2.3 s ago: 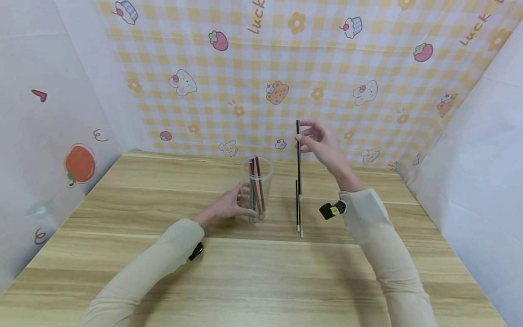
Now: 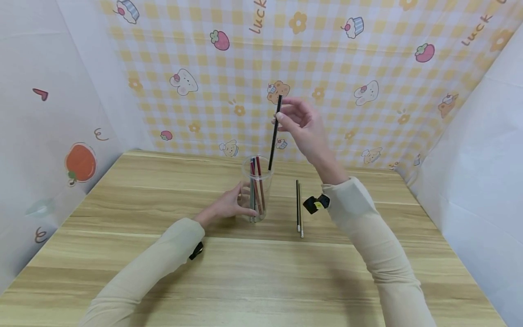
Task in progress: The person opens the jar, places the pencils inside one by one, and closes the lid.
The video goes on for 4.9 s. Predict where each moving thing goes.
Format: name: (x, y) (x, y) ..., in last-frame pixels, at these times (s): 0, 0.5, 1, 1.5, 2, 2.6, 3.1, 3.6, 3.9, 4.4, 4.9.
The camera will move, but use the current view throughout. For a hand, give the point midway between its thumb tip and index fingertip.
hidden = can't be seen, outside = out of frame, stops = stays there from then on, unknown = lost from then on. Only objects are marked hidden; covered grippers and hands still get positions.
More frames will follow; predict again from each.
black pencil: (275, 135) (265, 164) (262, 177) (262, 181) (260, 185) (259, 186) (259, 186) (258, 187) (258, 187) hidden hidden
right hand: (276, 107) (261, 136) (257, 148) (258, 149) (255, 160) (254, 164) (255, 162) (275, 150) (287, 157) (299, 174) (300, 186)

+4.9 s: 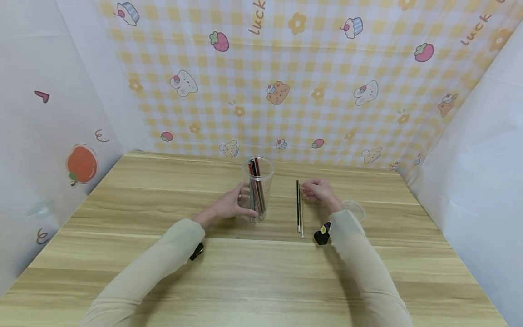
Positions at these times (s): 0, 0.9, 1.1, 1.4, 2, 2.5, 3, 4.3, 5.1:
yellow pencil: (302, 211) (300, 211) (303, 212) (304, 211) (310, 208) (311, 199) (308, 192) (308, 161) (308, 136)
right hand: (300, 186) (294, 196) (294, 198) (295, 198) (303, 190) (306, 178) (308, 169) (308, 140) (316, 114)

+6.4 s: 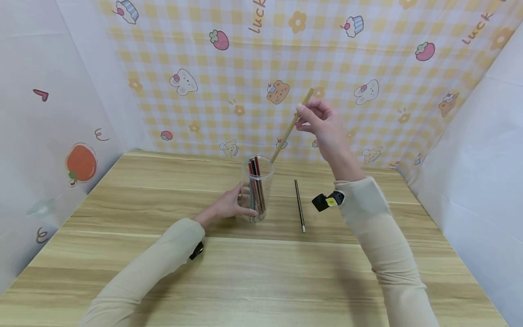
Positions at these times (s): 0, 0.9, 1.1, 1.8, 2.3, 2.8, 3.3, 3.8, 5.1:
yellow pencil: (291, 127) (273, 152) (272, 154) (261, 178) (259, 185) (261, 184) (259, 187) stops
right hand: (299, 107) (275, 127) (273, 127) (261, 143) (257, 154) (260, 153) (256, 161) (258, 158) (293, 176)

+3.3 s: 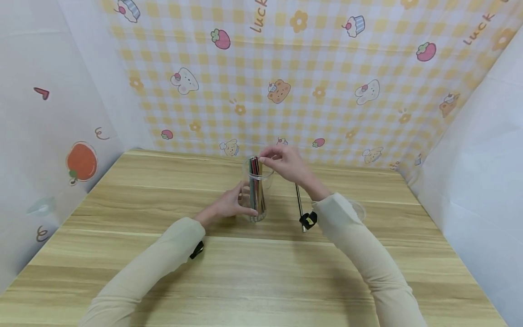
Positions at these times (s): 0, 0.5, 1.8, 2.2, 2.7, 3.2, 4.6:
right hand: (256, 160) (259, 157) (294, 175) (295, 185) (295, 189) (295, 190) (302, 177)

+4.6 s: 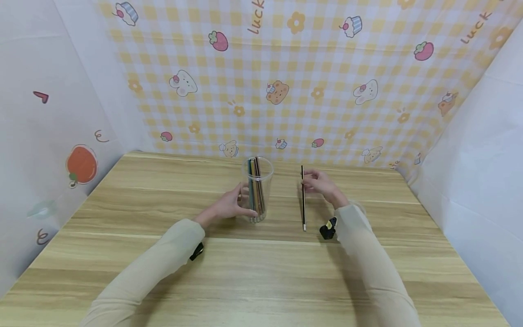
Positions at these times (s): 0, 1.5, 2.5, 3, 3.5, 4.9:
black pencil with white eraser: (303, 198) (297, 176) (300, 143) (301, 128) (287, 133) (261, 184)
right hand: (301, 177) (304, 143) (311, 110) (319, 96) (305, 100) (257, 150)

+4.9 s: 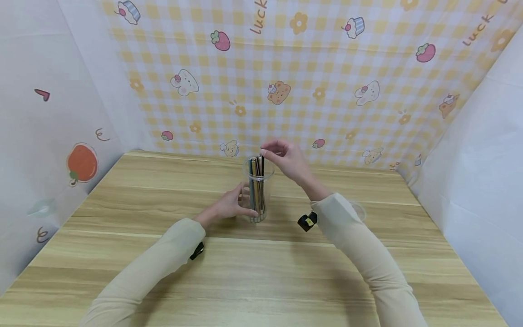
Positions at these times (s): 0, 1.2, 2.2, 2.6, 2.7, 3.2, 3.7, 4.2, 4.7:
right hand: (259, 150) (256, 157) (255, 162) (260, 158) (264, 157) (295, 151) (327, 159) (348, 175) (361, 191)

